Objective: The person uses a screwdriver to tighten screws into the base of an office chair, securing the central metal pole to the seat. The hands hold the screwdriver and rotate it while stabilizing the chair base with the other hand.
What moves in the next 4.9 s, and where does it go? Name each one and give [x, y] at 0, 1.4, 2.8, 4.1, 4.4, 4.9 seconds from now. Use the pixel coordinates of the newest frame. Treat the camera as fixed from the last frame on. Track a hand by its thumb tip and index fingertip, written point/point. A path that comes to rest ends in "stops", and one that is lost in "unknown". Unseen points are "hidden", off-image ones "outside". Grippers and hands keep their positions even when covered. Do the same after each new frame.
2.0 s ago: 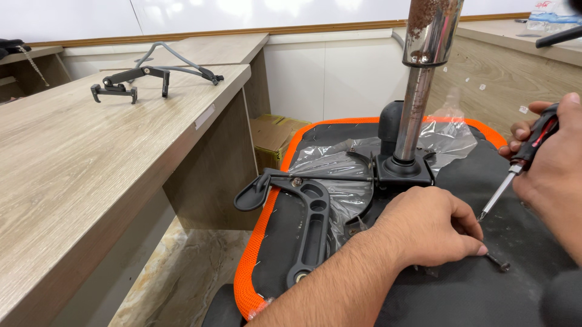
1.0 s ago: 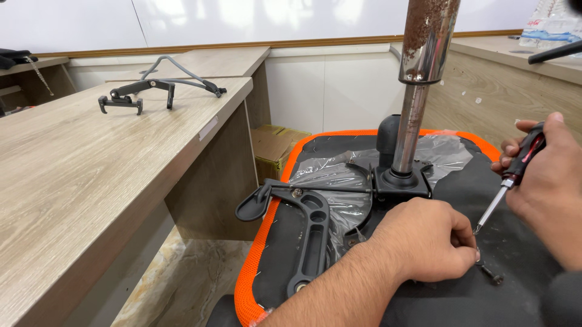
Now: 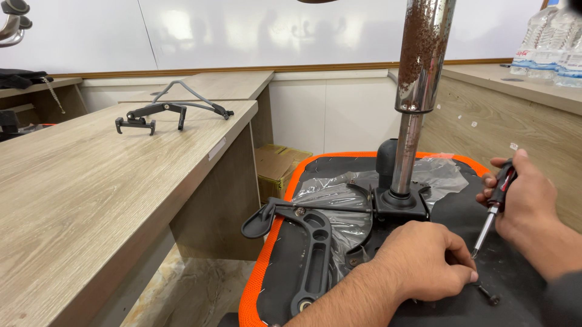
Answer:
red and black screwdriver: [496, 203] [495, 209] [495, 203] [551, 196] [552, 188] [548, 188]
left hand: [469, 282]/[467, 276] [428, 251]/[423, 249] [470, 276]/[466, 268] stops
right hand: [523, 152]/[495, 164] [519, 148]/[489, 159] [529, 127]/[494, 131] [577, 110]/[546, 146] [581, 110]/[550, 137] outside/[555, 140]

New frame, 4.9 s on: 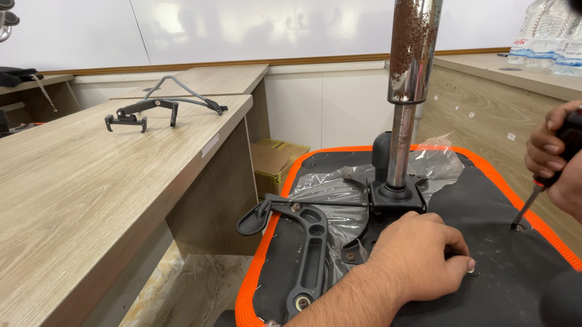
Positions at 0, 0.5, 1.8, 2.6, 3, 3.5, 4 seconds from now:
red and black screwdriver: [545, 178] [547, 176] [532, 172] [537, 172] [537, 172] stops
right hand: [581, 106]/[553, 129] outside/[558, 130] [557, 100]/[532, 117] [580, 103]/[545, 120] [575, 91]/[542, 125] [550, 97]/[539, 127] [552, 102]/[525, 127]

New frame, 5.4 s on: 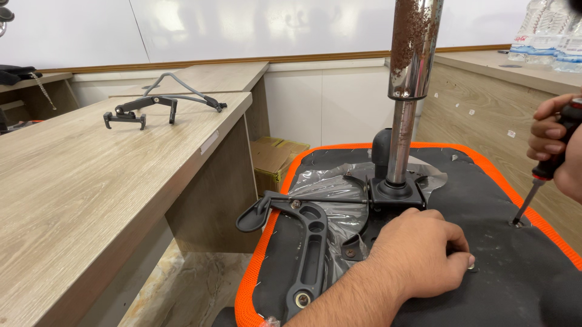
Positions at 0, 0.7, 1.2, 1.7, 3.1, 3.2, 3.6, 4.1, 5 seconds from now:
red and black screwdriver: [543, 171] [538, 167] [526, 172] [542, 172] [534, 168] [533, 167] [538, 164] [541, 168] [544, 163]
right hand: [576, 100]/[546, 118] [579, 87]/[540, 113] [548, 93]/[527, 120] outside/[552, 131] [570, 102]/[536, 133] [564, 107]/[534, 135] [571, 110]/[537, 143] [564, 117]/[535, 147] [559, 147]/[546, 152]

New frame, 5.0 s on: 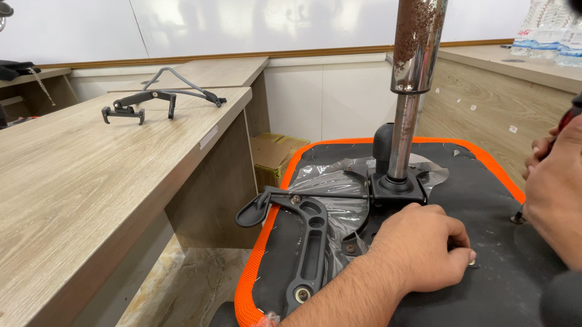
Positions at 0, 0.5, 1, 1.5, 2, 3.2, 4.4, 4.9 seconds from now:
left hand: [469, 258]/[461, 254] [469, 258]/[461, 252] [468, 256]/[460, 253] [468, 257]/[461, 253] [472, 263]/[463, 257] [473, 262]/[463, 256] [453, 256]/[446, 246] [450, 246]/[445, 240]
right hand: [567, 140]/[553, 145] [570, 142]/[552, 154] outside/[554, 154] [555, 147]/[548, 161] [578, 151]/[556, 160] [577, 128]/[537, 143] [577, 131]/[541, 147] [567, 148]/[548, 155]

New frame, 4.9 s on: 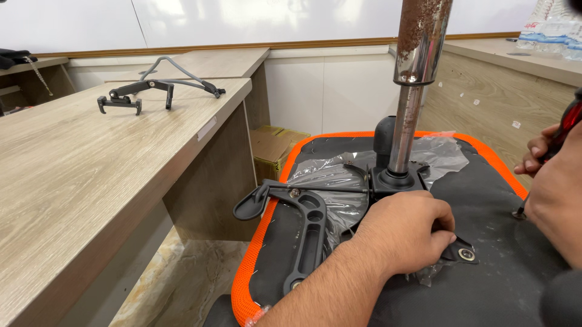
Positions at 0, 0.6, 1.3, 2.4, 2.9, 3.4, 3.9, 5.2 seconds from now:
right hand: [565, 145]/[546, 151] [565, 139]/[546, 148] [570, 129]/[545, 140] [569, 132]/[544, 148] [580, 131]/[541, 138] [568, 131]/[543, 143] [569, 124]/[538, 145] outside/[538, 134]

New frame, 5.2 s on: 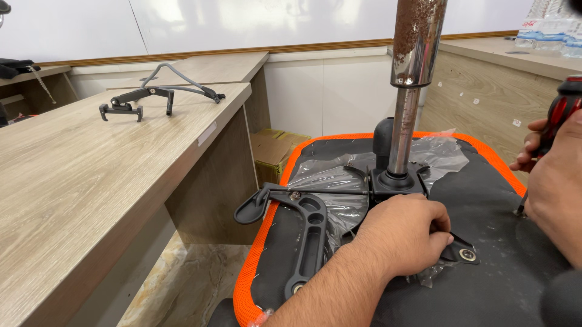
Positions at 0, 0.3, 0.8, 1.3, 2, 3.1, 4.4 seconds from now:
right hand: [580, 116]/[537, 134] [575, 119]/[537, 140] [576, 120]/[540, 138] [574, 126]/[541, 148] [576, 126]/[540, 145] [572, 124]/[541, 140] [571, 125]/[540, 142]

